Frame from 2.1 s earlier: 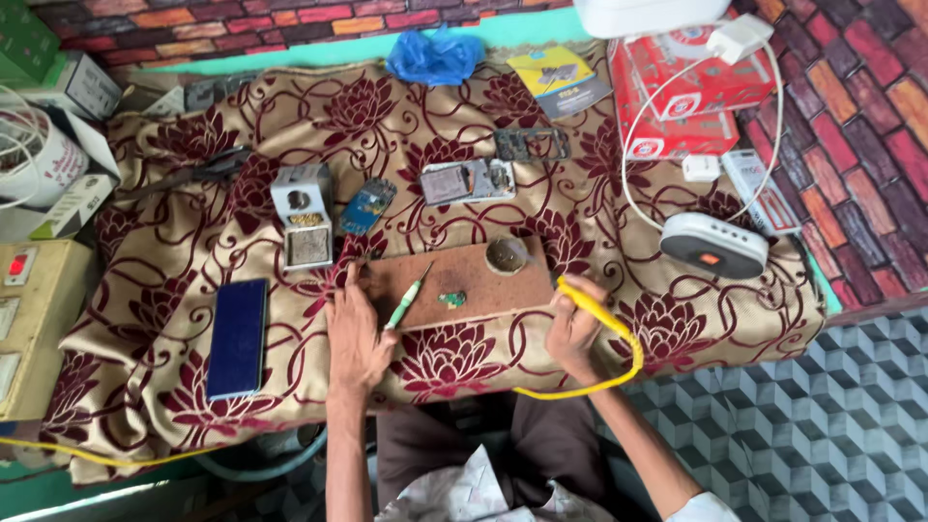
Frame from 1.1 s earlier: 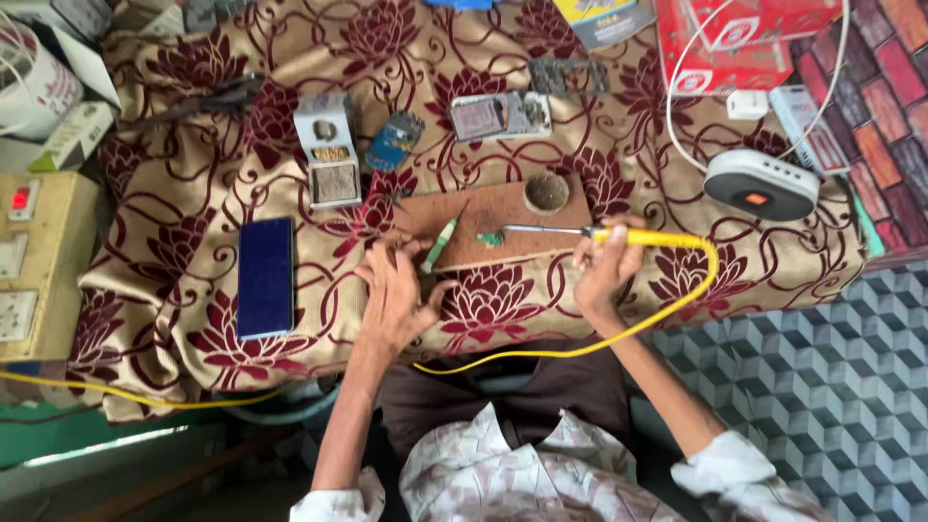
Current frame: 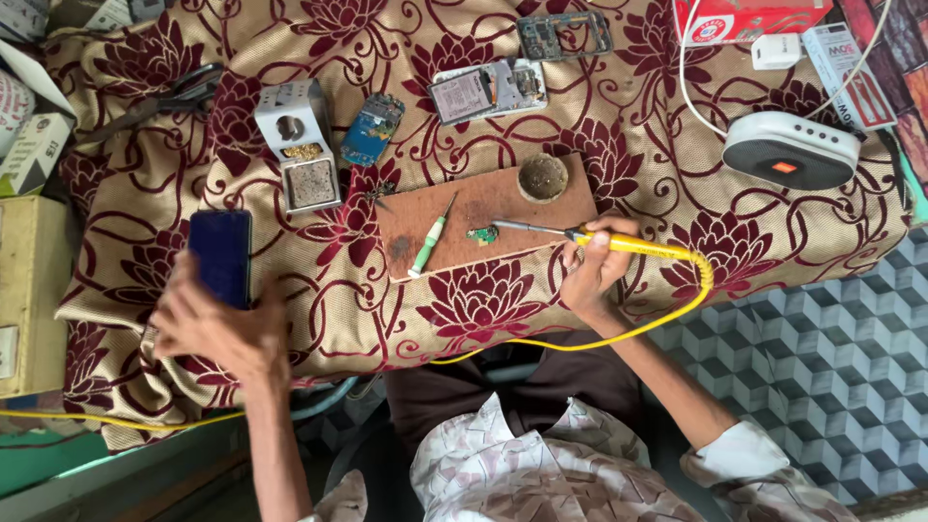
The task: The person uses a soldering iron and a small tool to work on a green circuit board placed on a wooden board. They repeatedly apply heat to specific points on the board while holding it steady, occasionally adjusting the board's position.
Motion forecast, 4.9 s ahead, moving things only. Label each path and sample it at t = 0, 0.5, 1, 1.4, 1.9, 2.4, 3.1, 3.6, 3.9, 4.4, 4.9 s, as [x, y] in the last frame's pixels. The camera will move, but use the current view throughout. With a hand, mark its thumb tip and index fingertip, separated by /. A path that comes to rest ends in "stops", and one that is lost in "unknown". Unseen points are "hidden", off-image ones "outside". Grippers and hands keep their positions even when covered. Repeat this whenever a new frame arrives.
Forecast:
yellow soldering iron: [599, 239] [599, 241] [594, 242] [595, 241] [592, 236] [589, 237] [584, 239] [579, 235] stops
green and white precision screwdriver: [434, 235] [434, 235] [434, 235] [429, 232] [423, 237] [434, 248] [414, 246] [440, 246] [430, 257] [430, 258] [407, 264]
small green circuit board: [483, 233] [483, 233] [483, 233] [483, 233] [483, 233] [483, 233] [483, 233] [473, 229] [468, 231] [464, 238] [457, 234]
left hand: [265, 266]/[200, 254] [435, 285]/[407, 230] [422, 276]/[410, 242] [401, 285]/[414, 265] [399, 262]/[388, 254] [413, 258]/[419, 245] [394, 253]/[399, 244] [419, 255]/[424, 250] [411, 261]/[417, 253] [412, 264]/[416, 259] [392, 275]/[397, 264]

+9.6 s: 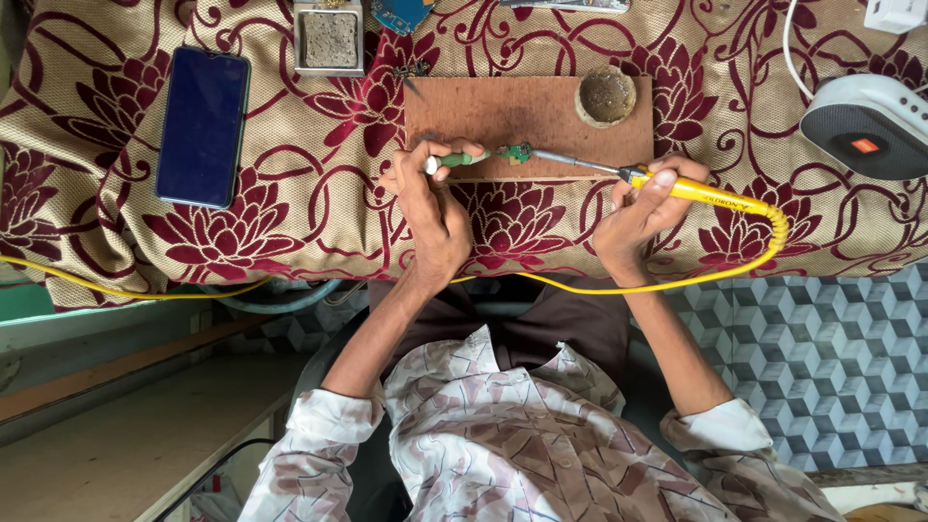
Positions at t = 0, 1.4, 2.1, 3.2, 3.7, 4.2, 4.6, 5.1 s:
yellow soldering iron: [652, 181] [653, 182] [694, 169] [700, 164] [696, 161] stops
green and white precision screwdriver: [458, 160] [459, 159] [462, 152] [459, 174] [479, 178] [471, 189] [455, 179] [448, 178]
left hand: [439, 182]/[447, 151] [439, 174]/[446, 143] [439, 166]/[445, 150] [436, 176]/[439, 166] [462, 191]/[465, 185] [453, 200]/[454, 192] [434, 191]/[436, 180] [426, 181]/[436, 177]
right hand: [671, 171]/[660, 167] [673, 170]/[663, 171] [697, 176]/[707, 162] [714, 168]/[708, 150] [716, 166]/[703, 148] [715, 168]/[700, 149] [713, 170]/[701, 149] [706, 170]/[696, 150]

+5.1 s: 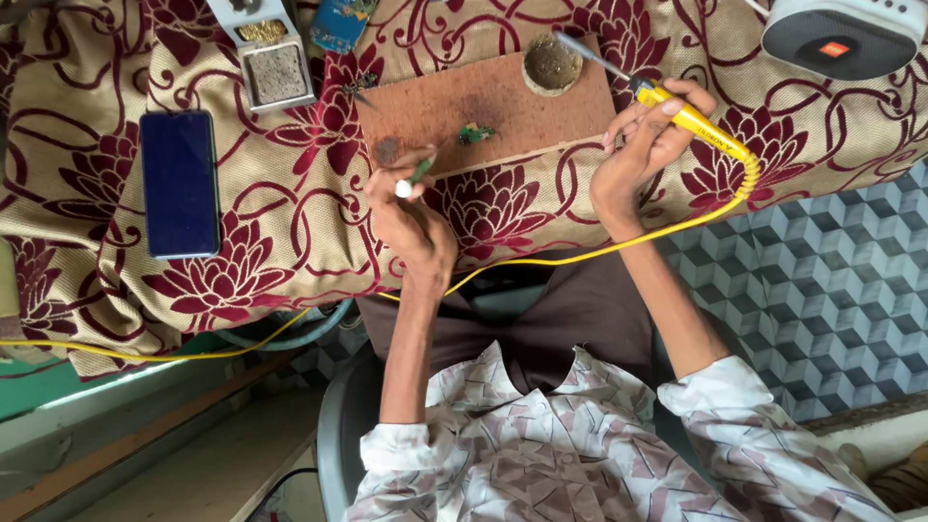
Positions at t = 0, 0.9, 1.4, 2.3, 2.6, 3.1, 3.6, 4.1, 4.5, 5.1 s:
yellow soldering iron: [663, 103] [655, 103] [642, 94] [632, 125] [604, 121] [595, 125] [589, 130] [598, 121] [598, 125] [591, 133]
green and white precision screwdriver: [420, 170] [400, 154] [385, 145] [396, 157] [394, 151] [395, 150] [387, 153] [387, 151] [385, 153] [393, 157]
small green circuit board: [474, 132] [474, 132] [474, 132] [440, 145] [440, 143] [439, 141] [435, 146] [431, 150] [423, 156] [436, 158]
left hand: [402, 177]/[408, 171] [386, 158]/[384, 142] [358, 162]/[362, 141] [376, 165]/[382, 149] [372, 157]/[378, 146] [382, 162]/[375, 141] [364, 156]/[370, 147] [369, 159]/[370, 147] [365, 161]/[364, 144] [372, 162]/[374, 149]
right hand: [678, 103]/[665, 87] [674, 107]/[662, 88] [658, 90]/[643, 85] [659, 122]/[635, 107] [624, 104]/[604, 105] [608, 111]/[596, 110] [605, 117]/[591, 115] [617, 107]/[607, 103] [617, 108]/[605, 110] [599, 114]/[595, 122]

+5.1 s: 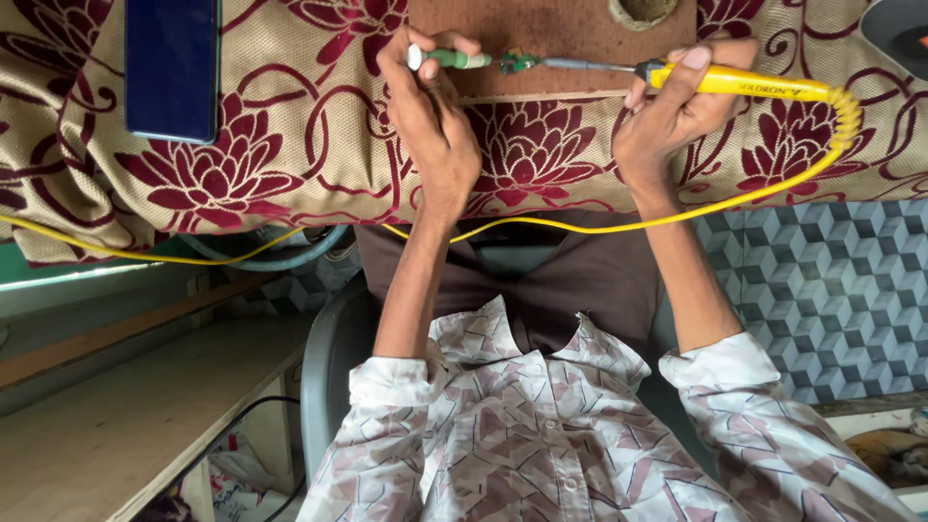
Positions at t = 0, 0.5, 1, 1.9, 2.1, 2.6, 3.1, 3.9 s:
yellow soldering iron: [677, 77] [669, 82] [672, 84] [632, 13] outside outside outside [643, 59]
green and white precision screwdriver: [450, 58] [450, 50] [452, 47] [459, 50] [461, 52] [469, 49] [455, 61] [443, 42]
small green circuit board: [518, 62] [515, 54] [515, 49] [519, 48] [521, 51] [524, 48] [529, 45] [517, 55]
left hand: [422, 59]/[429, 42] [427, 60]/[427, 32] [428, 61]/[431, 38] [433, 52]/[438, 41] [435, 45]/[444, 39] [445, 48]/[452, 31] [451, 66]/[436, 19] [430, 46]/outside
right hand: [697, 54]/[682, 65] [700, 61]/[683, 63] [701, 70]/[683, 69] outside/[623, 7] outside/[623, 17] outside outside [633, 33]/[628, 62]

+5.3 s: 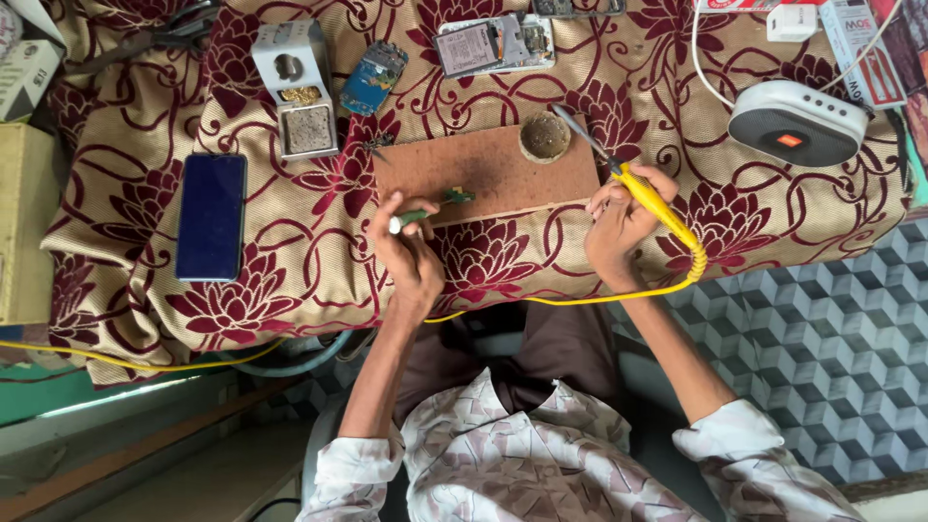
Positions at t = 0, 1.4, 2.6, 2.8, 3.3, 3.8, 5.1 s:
yellow soldering iron: [628, 178] [620, 185] [617, 170] [618, 176] [569, 193] [568, 201] [563, 207]
green and white precision screwdriver: [416, 215] [382, 213] [404, 214] [406, 215] [402, 216] [409, 218] [415, 216]
left hand: [411, 218]/[403, 199] [371, 216]/[353, 186] [397, 217]/[371, 180] [401, 219]/[376, 184] [397, 219]/[370, 190] [405, 217]/[377, 187] [411, 217]/[384, 182]
right hand: [623, 181]/[635, 169] [627, 190]/[625, 172] [620, 170]/[621, 160] [623, 176]/[621, 164] [587, 194]/[571, 181] [583, 197]/[572, 187] [574, 204]/[566, 193]

